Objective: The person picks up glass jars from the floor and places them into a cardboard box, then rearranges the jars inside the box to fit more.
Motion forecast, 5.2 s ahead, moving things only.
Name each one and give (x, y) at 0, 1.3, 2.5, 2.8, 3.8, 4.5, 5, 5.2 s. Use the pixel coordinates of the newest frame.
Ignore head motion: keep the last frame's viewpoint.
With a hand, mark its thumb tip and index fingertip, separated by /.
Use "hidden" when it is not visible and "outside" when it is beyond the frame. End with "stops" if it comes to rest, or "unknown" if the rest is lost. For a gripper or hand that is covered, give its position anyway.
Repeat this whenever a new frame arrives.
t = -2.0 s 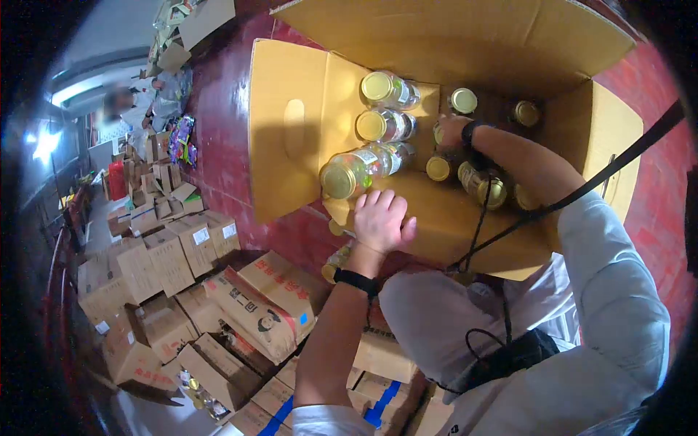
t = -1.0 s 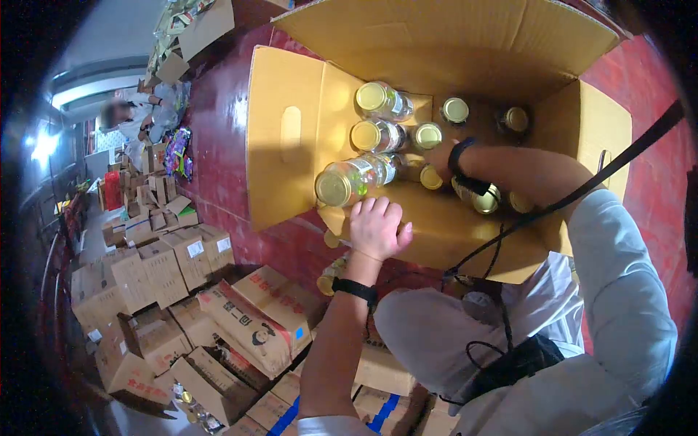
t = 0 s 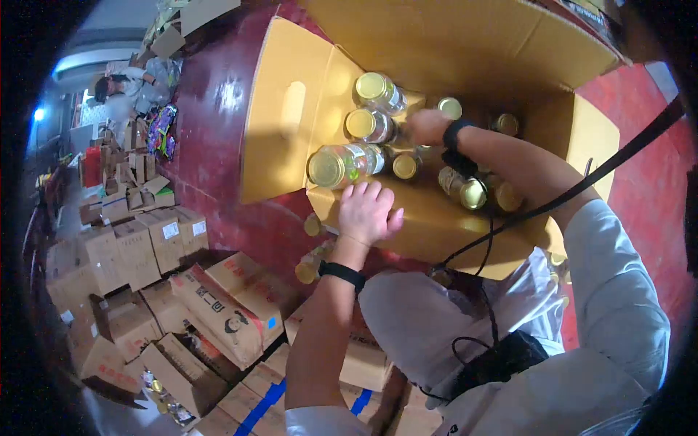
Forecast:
small glass jar with gold lid: (448, 109) (440, 117) (430, 154) (434, 153) (435, 160) (433, 173) (431, 179) (431, 179)
right hand: (415, 140)/(418, 132) (442, 121)/(441, 97) (431, 168)/(435, 137) (439, 171)/(432, 142) (450, 181)/(443, 168) (452, 178)/(440, 163) (455, 181)/(447, 177) (454, 169)/(445, 155)

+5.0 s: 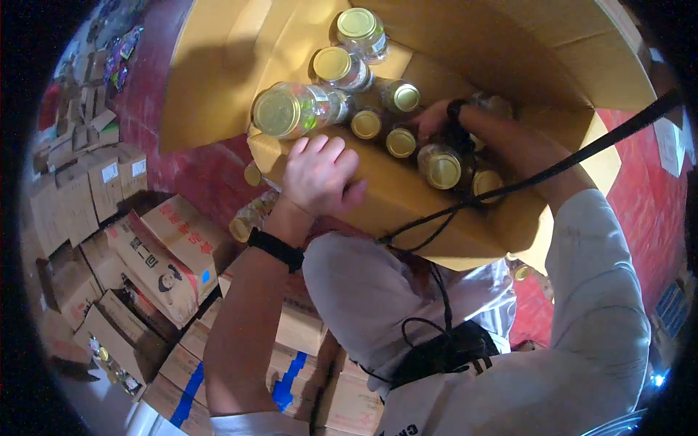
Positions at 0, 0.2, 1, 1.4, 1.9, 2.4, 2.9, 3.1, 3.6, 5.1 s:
glass jar with pale gold lid: (401, 98) (401, 98) (401, 98) (386, 94) (386, 94) (396, 101) stops
left hand: (360, 181)/(343, 170) (357, 181)/(341, 170) (361, 180)/(341, 169) (357, 181)/(341, 169) (359, 176)/(343, 163) (366, 167)/(347, 157) (362, 166)/(351, 154) (343, 190)/(330, 175) (246, 230)/(221, 216) (273, 249)/(257, 232)
right hand: (424, 149)/(414, 143) (429, 137)/(420, 119) (424, 167)/(416, 148) (390, 101)/(398, 84) (394, 94)/(397, 77) (565, 104)/(557, 68) (600, 317)/(597, 303) (561, 306)/(557, 302) (537, 282)/(540, 277) (551, 273)/(564, 269)

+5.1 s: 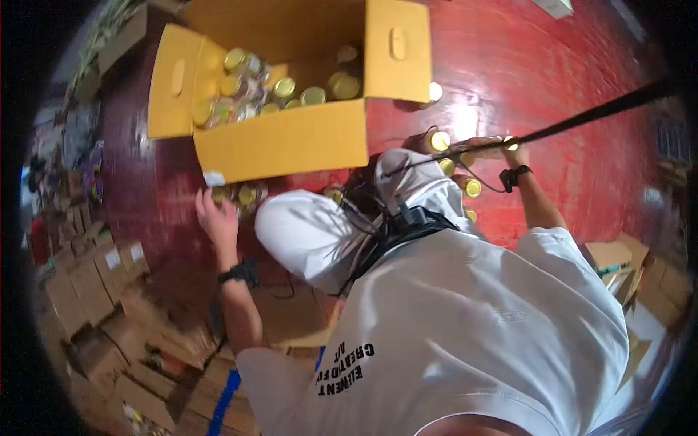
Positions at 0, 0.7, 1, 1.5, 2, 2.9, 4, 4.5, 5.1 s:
tall clear jar with gold lid: (492, 147) (490, 48) (313, 18) (267, 64) (277, 67) stops
labelled glass jar with gold lid: (433, 142) (433, 142) (433, 142) (433, 142) (433, 142) (433, 142) (433, 142) (433, 145) (457, 116)
left hand: (224, 200)/(209, 188) (258, 118)/(250, 113) (270, 103)/(264, 112) stops
right hand: (499, 146)/(510, 136) (507, 62)/(517, 43) (336, 17)/outside (271, 65)/(272, 45) (290, 69)/(293, 57) (283, 87)/(279, 85) (510, 75)/(512, 73) (433, 148)/(443, 135) (452, 119)/(466, 120)

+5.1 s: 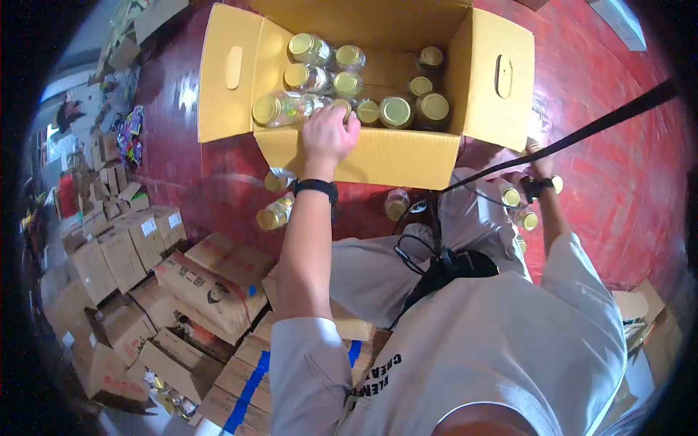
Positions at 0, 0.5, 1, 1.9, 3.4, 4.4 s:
labelled glass jar with gold lid: (529, 145) (611, 123) (374, 44) (393, 59) (395, 52) (395, 52)
right hand: (523, 147)/(535, 149) (620, 146)/(625, 142) (374, 37)/(387, 14) (389, 53)/(394, 44) (485, 1)/outside (526, 178)/(536, 173)

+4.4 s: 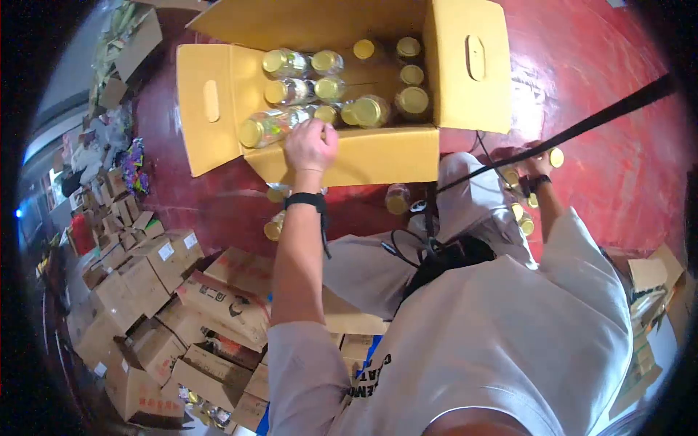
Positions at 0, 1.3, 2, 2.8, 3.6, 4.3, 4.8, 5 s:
labelled glass jar with gold lid: (365, 50) hidden (352, 57) (371, 53) (371, 53) (356, 57) (366, 55) (366, 55)
glass jar with yellow-gold lid: (523, 167) (366, 61) (347, 82) (360, 83) (364, 79) (364, 84) stops
right hand: (525, 154)/(534, 148) (367, 72)/(355, 61) (350, 78)/(343, 60) (365, 89)/(350, 83) (362, 83)/(352, 74) (364, 71)/(357, 63) (348, 84)/(338, 77) (364, 89)/(354, 89)

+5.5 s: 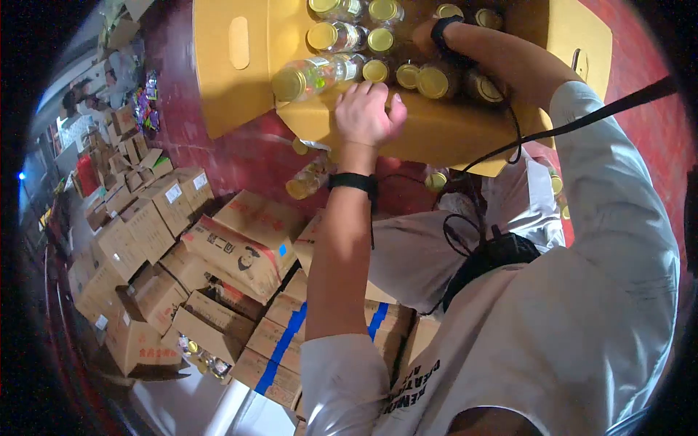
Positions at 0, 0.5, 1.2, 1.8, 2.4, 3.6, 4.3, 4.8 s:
tall labelled jar with gold lid: hidden hidden (582, 164) (667, 164) (439, 4) (396, 6) (408, 2) outside

